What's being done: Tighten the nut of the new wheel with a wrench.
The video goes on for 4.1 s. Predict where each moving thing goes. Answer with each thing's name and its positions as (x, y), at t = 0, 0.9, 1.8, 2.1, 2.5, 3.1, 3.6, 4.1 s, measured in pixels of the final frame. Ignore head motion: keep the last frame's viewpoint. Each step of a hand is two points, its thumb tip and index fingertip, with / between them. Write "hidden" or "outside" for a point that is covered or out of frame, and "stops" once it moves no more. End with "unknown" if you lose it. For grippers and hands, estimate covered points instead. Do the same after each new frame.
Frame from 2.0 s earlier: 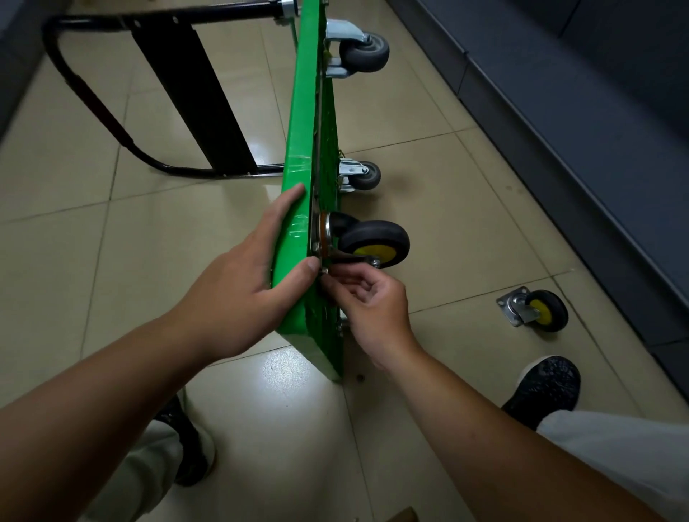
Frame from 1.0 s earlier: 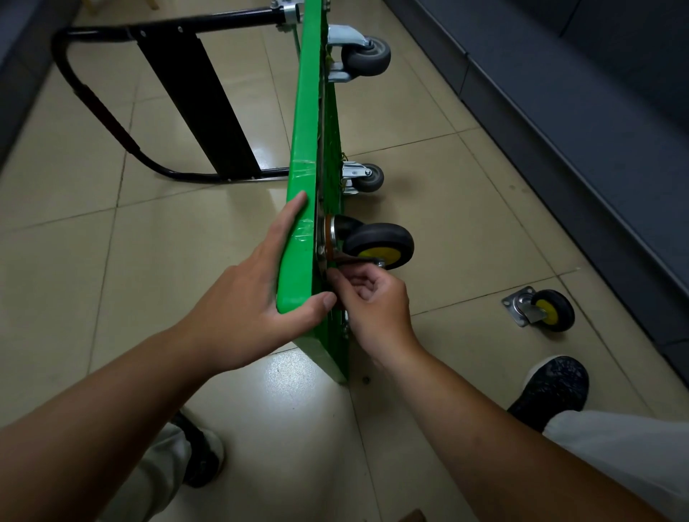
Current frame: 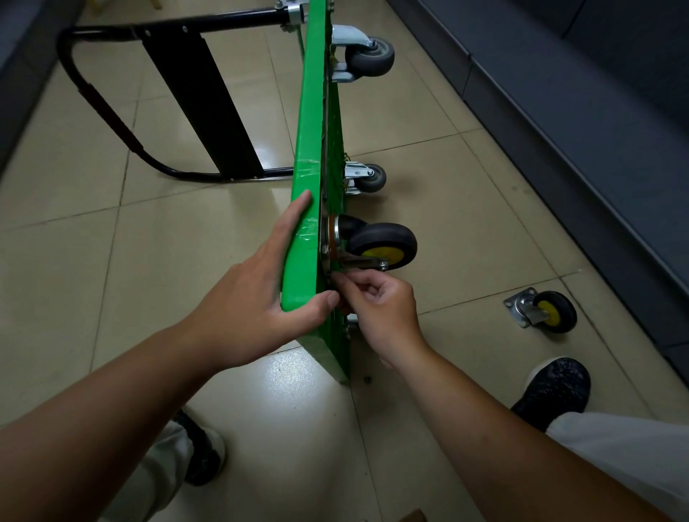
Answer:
silver open-end wrench: hidden hidden (423, 377) (421, 376) (420, 352) (368, 307) (342, 301) (347, 325)
right hand: (337, 279)/(338, 276) (335, 296)/(341, 276) (427, 395)/(445, 385) (423, 398)/(432, 393) (421, 358)/(424, 374) (368, 311)/(361, 303) (343, 303)/(329, 298) (339, 304)/(330, 325)

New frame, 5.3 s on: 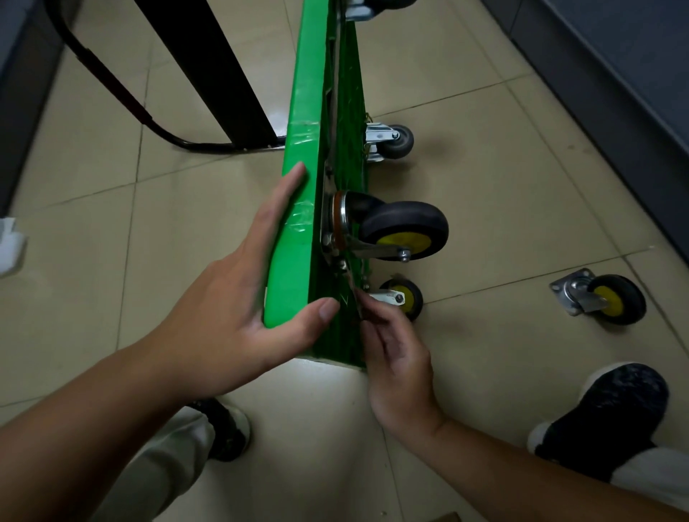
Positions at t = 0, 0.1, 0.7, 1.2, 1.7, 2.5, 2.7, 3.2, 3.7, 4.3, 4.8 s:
silver open-end wrench: (357, 307) (352, 310) (359, 344) (401, 335) (363, 297) (366, 325) (352, 336) (386, 309) (365, 299) (353, 338) (379, 350)
small steel hex nut: (341, 266) (339, 266) (339, 268) (337, 264) (337, 264) (344, 274) (337, 275) (334, 271) (348, 264) (331, 282) (334, 279)
left hand: (335, 316)/(307, 166) (335, 315)/(307, 166) (333, 314)/(296, 163) (334, 316)/(298, 162) (336, 309)/(304, 166) (332, 310)/(299, 166) (332, 312)/(298, 163) (337, 305)/(300, 162) (344, 298)/(304, 168) (336, 307)/(299, 162) (338, 306)/(300, 157)
right hand: (364, 324)/(357, 292) (359, 320)/(348, 291) (349, 311)/(332, 293) (397, 323)/(393, 290) (368, 310)/(360, 278) (361, 326)/(347, 293) (345, 298)/(331, 294) (385, 321)/(383, 281) (376, 296)/(365, 269) (345, 324)/(331, 285) (363, 324)/(349, 291)

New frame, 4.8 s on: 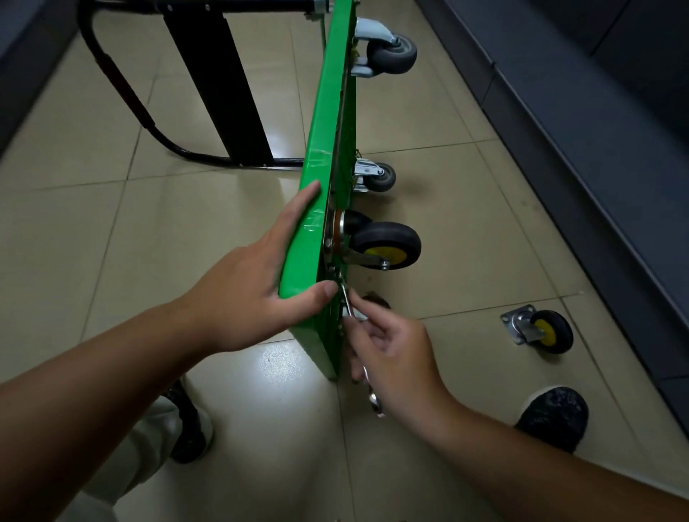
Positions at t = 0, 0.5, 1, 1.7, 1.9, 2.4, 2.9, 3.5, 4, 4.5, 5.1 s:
silver open-end wrench: (356, 342) (345, 303) (353, 306) (361, 323) (378, 327) (351, 304) (340, 312) (367, 343) (352, 299) (349, 302) (351, 321)
right hand: (345, 319)/(337, 290) (353, 307)/(349, 277) (361, 299)/(348, 271) (349, 294)/(337, 277) (371, 319)/(369, 280) (357, 308)/(353, 276) (343, 324)/(339, 284) (358, 322)/(350, 286) (361, 303)/(355, 270) (353, 309)/(350, 274) (341, 284)/(325, 288)

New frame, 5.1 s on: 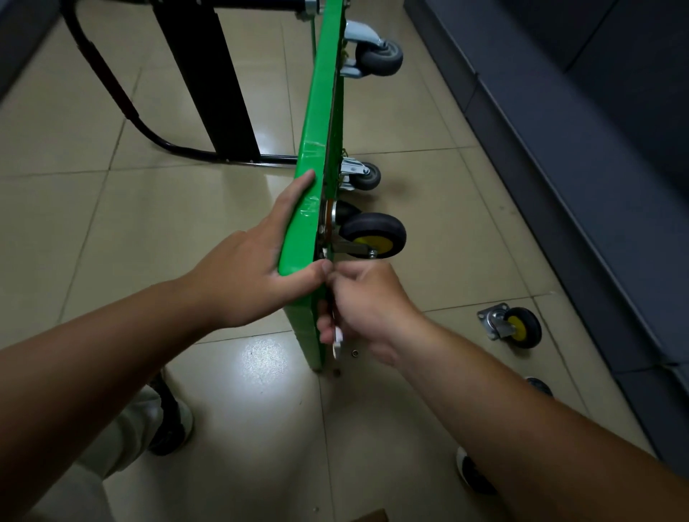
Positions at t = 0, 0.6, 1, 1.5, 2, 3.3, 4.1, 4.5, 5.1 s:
silver open-end wrench: (334, 307) (352, 292) (332, 292) (326, 312) (341, 308) (323, 294) (351, 327) (356, 287) (328, 283)
right hand: (325, 272)/(309, 275) (350, 294)/(349, 263) (337, 295)/(333, 264) (324, 298)/(318, 269) (330, 274)/(316, 277) (325, 305)/(326, 272) (337, 295)/(322, 298) (357, 290)/(349, 287) (333, 277)/(323, 277)

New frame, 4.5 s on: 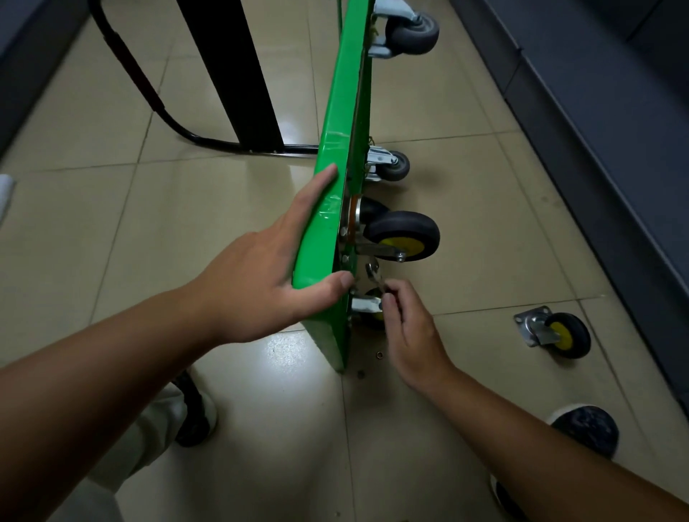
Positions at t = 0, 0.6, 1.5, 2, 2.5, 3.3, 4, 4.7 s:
silver open-end wrench: (383, 293) (353, 286) (367, 324) (377, 302) (359, 298) (357, 321) (361, 288) (354, 294)
right hand: (385, 296)/(376, 292) (358, 281)/(347, 279) (356, 274)/(342, 311) (383, 307)/(379, 274) (365, 306)/(357, 289) (351, 271)/(345, 282) (370, 291)/(367, 265) (356, 307)/(360, 273)

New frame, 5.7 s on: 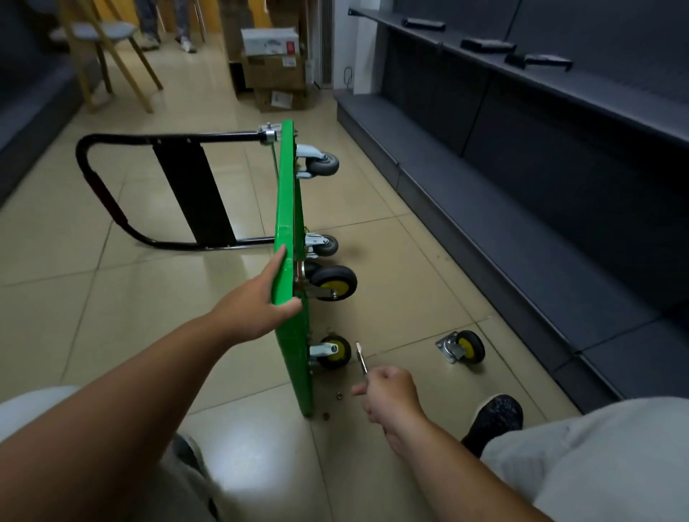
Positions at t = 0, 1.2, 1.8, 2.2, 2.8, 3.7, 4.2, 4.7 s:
silver open-end wrench: (366, 373) (310, 337) (309, 336) (320, 334) (310, 327) (305, 332) (328, 343) (312, 334)
right hand: (373, 376)/(361, 377) (310, 337)/(306, 326) (305, 329)/(301, 321) (317, 325)/(314, 322) (312, 335)/(310, 315) (301, 314)/(294, 315) (325, 334)/(324, 316) (314, 341)/(310, 320)

